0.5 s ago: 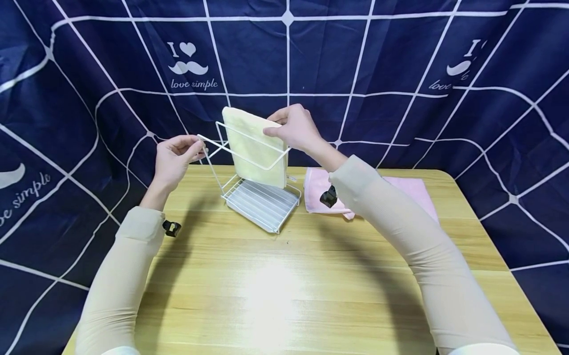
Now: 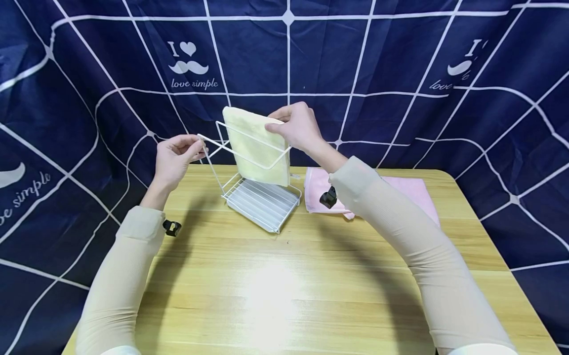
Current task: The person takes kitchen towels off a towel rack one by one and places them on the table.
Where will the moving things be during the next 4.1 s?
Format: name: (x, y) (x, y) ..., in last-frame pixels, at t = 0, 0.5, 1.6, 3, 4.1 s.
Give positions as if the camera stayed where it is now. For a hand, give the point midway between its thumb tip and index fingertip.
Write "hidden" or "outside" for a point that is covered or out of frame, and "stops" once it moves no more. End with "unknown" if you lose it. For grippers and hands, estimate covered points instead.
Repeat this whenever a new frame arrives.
pale yellow towel: (258, 145) (260, 143) (269, 121) (319, 92) (361, 125)
right hand: (275, 122) (275, 117) (293, 83) (360, 43) (406, 76)

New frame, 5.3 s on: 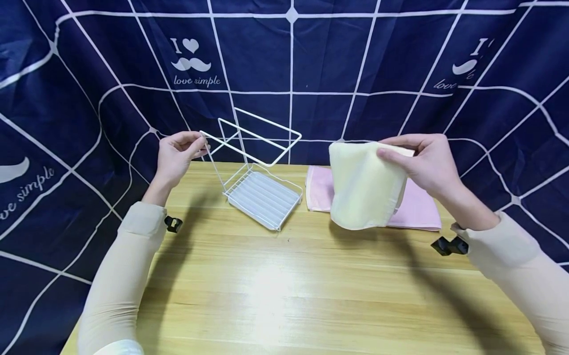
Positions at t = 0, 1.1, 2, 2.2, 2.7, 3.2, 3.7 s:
pale yellow towel: (366, 184) (352, 233) (336, 271) (335, 270) (337, 266) (338, 263) (338, 259)
right hand: (388, 148) (371, 201) (353, 239) (355, 236) (360, 226) (360, 222) (359, 221)

